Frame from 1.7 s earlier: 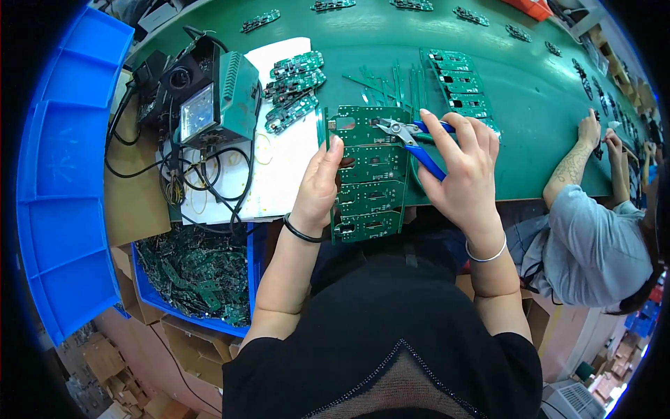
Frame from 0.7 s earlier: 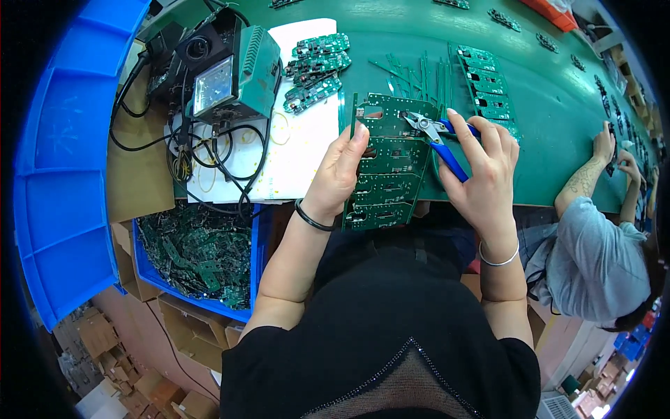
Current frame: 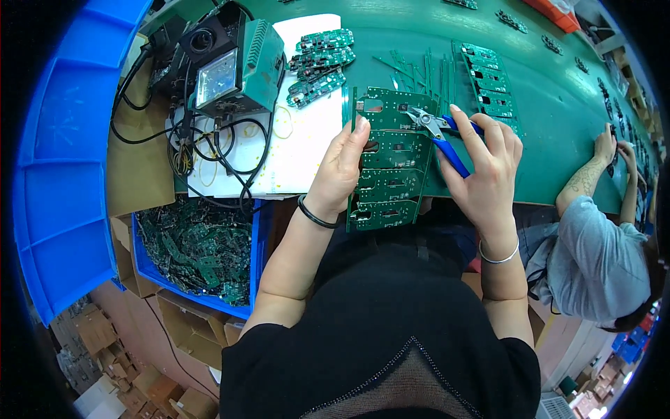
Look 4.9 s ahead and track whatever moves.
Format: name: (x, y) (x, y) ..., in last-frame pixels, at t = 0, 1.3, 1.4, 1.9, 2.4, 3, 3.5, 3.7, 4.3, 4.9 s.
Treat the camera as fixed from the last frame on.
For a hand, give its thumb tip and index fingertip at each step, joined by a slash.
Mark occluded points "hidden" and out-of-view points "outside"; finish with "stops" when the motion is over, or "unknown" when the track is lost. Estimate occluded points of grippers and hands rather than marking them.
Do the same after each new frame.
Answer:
blue-handled flush cutters: (437, 127) (432, 139) (430, 139) (432, 138) (428, 142) (422, 143) (418, 140) (417, 141) (412, 140) (429, 135)
green four-board circuit panel: (393, 159) (368, 152) (372, 151) (369, 155) (387, 146) (386, 145) (383, 145) (382, 144) (376, 146) (368, 158)
left hand: (361, 120)/(384, 109) (327, 114)/(371, 97) (328, 114)/(372, 97) (323, 117)/(369, 103) (345, 111)/(360, 100) (350, 114)/(367, 95) (348, 113)/(364, 97) (347, 117)/(362, 99) (342, 115)/(361, 97) (323, 118)/(372, 106)
right hand: (450, 152)/(456, 110) (434, 163)/(449, 133) (431, 163)/(445, 133) (442, 162)/(451, 125) (446, 166)/(450, 122) (439, 166)/(440, 124) (434, 163)/(436, 118) (435, 163)/(434, 119) (428, 163)/(430, 121) (432, 159)/(443, 125)

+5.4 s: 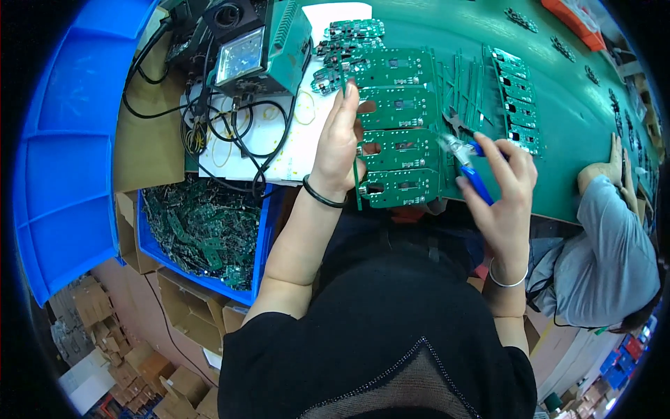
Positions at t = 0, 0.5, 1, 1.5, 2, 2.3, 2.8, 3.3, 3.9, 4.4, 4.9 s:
blue-handled flush cutters: (464, 156) (437, 158) (433, 158) (465, 141) (460, 136) (451, 175) (434, 175) (434, 176) (432, 173) (472, 141) (503, 163)
green four-board circuit panel: (398, 128) (402, 125) (396, 123) (390, 138) (397, 136) (392, 110) (390, 108) (393, 108) (385, 105) (400, 139) (392, 136)
left hand: (348, 85)/(371, 79) (359, 84)/(380, 72) (352, 82)/(370, 71) (338, 97)/(381, 90) (342, 94)/(391, 85) (335, 69)/(365, 65) (333, 64)/(363, 62) (334, 62)/(365, 60) (327, 64)/(356, 59) (352, 92)/(399, 87) (349, 96)/(403, 94)
right hand: (468, 178)/(482, 138) (451, 181)/(457, 141) (446, 179)/(453, 140) (460, 168)/(476, 134) (466, 161)/(483, 125) (462, 196)/(470, 155) (451, 198)/(453, 154) (450, 199)/(452, 155) (447, 196)/(450, 155) (469, 166)/(485, 135) (504, 185)/(528, 157)

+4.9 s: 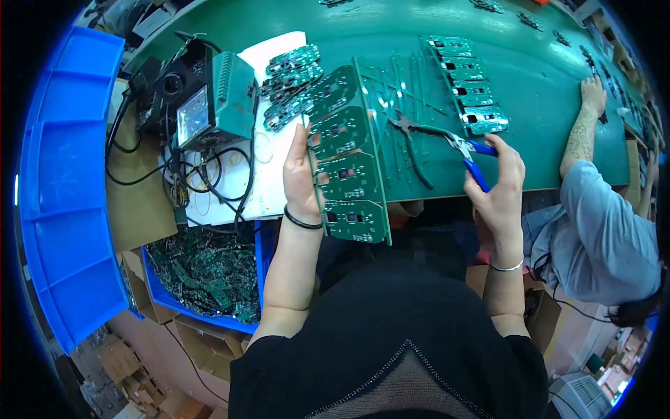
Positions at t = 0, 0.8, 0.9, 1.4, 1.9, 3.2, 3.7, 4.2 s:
blue-handled flush cutters: (466, 150) (489, 143) stops
green-handled pliers: (404, 126) (404, 126) (404, 126) (404, 126) (404, 126) (405, 130) (435, 118) (429, 64)
green four-board circuit panel: (345, 154) (367, 180) (343, 159) (334, 138) (380, 117) (337, 121) (319, 116) (367, 86)
left hand: (298, 126)/(346, 111) (313, 133)/(351, 122) (287, 131)/(322, 114) (273, 118)/(298, 103) (338, 143)/(283, 65) (304, 115)/(307, 90) (287, 106)/(297, 84) (328, 73)/(329, 54)
right hand: (473, 171)/(489, 136) (413, 163)/(413, 158) (423, 197)/(425, 191) (419, 198)/(422, 190) (430, 131)/(421, 113) (421, 161)/(409, 136) (446, 142)/(436, 129) (393, 117)/(403, 83)

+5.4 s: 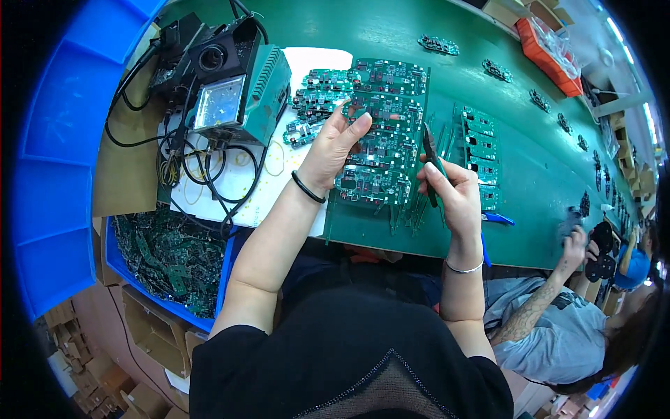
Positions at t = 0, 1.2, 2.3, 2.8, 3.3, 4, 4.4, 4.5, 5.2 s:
green-handled pliers: (429, 147) (424, 171) (426, 188) (420, 203) (425, 220) (446, 194) (455, 145) (454, 143) (449, 143)
small green circuit board: hidden hidden (402, 27) (412, 28) (342, 20) (365, 24) stops
small green circuit board: hidden hidden (402, 111) (402, 111) (402, 111) (407, 110) (430, 114) stops
left hand: (368, 114)/(378, 99) (360, 107)/(378, 98) (391, 23)/(384, 21) (398, 29)/(388, 26) (337, 15)/(323, 11) (402, 129)/(406, 97) (424, 132)/(435, 98) stops
right hand: (427, 167)/(419, 162) (424, 194)/(415, 189) (421, 208)/(439, 200) (418, 222)/(434, 198) (418, 233)/(437, 208) (437, 215)/(454, 190) (448, 173)/(468, 150) (447, 171)/(467, 148) (444, 173)/(448, 157)

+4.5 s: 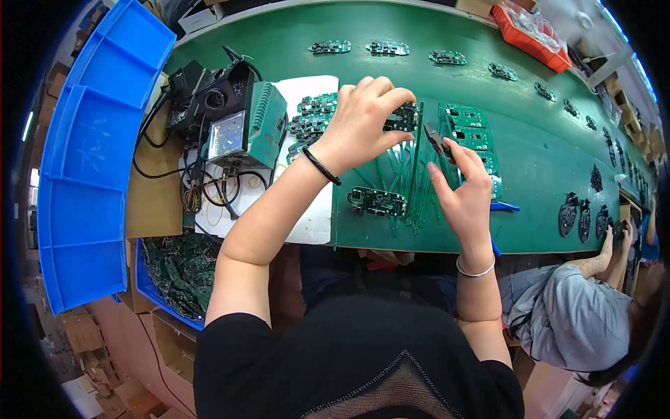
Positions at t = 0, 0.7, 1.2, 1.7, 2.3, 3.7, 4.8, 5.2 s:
green-handled pliers: (435, 139) (428, 142) (433, 168) (414, 203) (428, 219) (404, 208) stops
green four-board circuit panel: (471, 149) (471, 149) (471, 149) (471, 149) (471, 149) (471, 149) (397, 155) (360, 188)
small green circuit board: (397, 117) (393, 117) (375, 193) (374, 192) (376, 188) (302, 55) stops
small green circuit board: (377, 202) (377, 202) (377, 196) (379, 192) (384, 188) (325, 107) hidden hidden
left hand: (406, 136)/(408, 102) (405, 132)/(407, 105) (379, 208)/(388, 176) (377, 203)/(389, 169) (383, 199)/(393, 163) (350, 78)/(342, 60) (380, 137)/(376, 116) (336, 167)/(345, 150)
right hand: (434, 167)/(450, 142) (431, 169)/(433, 155) (432, 190)/(442, 169) (418, 223)/(426, 206) (434, 232)/(423, 229) (415, 230)/(418, 203) (415, 220)/(460, 147) (480, 226)/(491, 198)

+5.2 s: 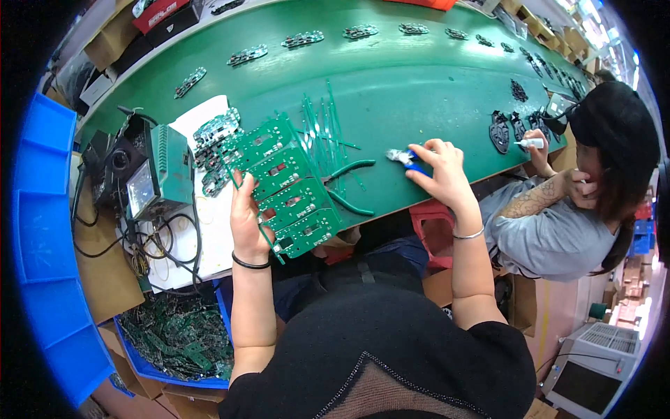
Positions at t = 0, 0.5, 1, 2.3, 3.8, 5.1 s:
blue-handled flush cutters: (408, 160) (336, 164) (315, 160) (333, 163) (316, 186) (346, 165)
green four-board circuit panel: (281, 186) (300, 202) (300, 204) (275, 213) (290, 198) (283, 193)
left hand: (249, 176)/(253, 156) (266, 189)/(271, 165) (268, 195)/(271, 166) (229, 198)/(256, 175) (245, 196)/(240, 166) (225, 181)/(239, 161)
right hand: (415, 177)/(416, 147) (361, 182)/(342, 141) (347, 177)/(323, 136) (348, 181)/(336, 150) (342, 199)/(319, 162) (355, 185)/(352, 147)

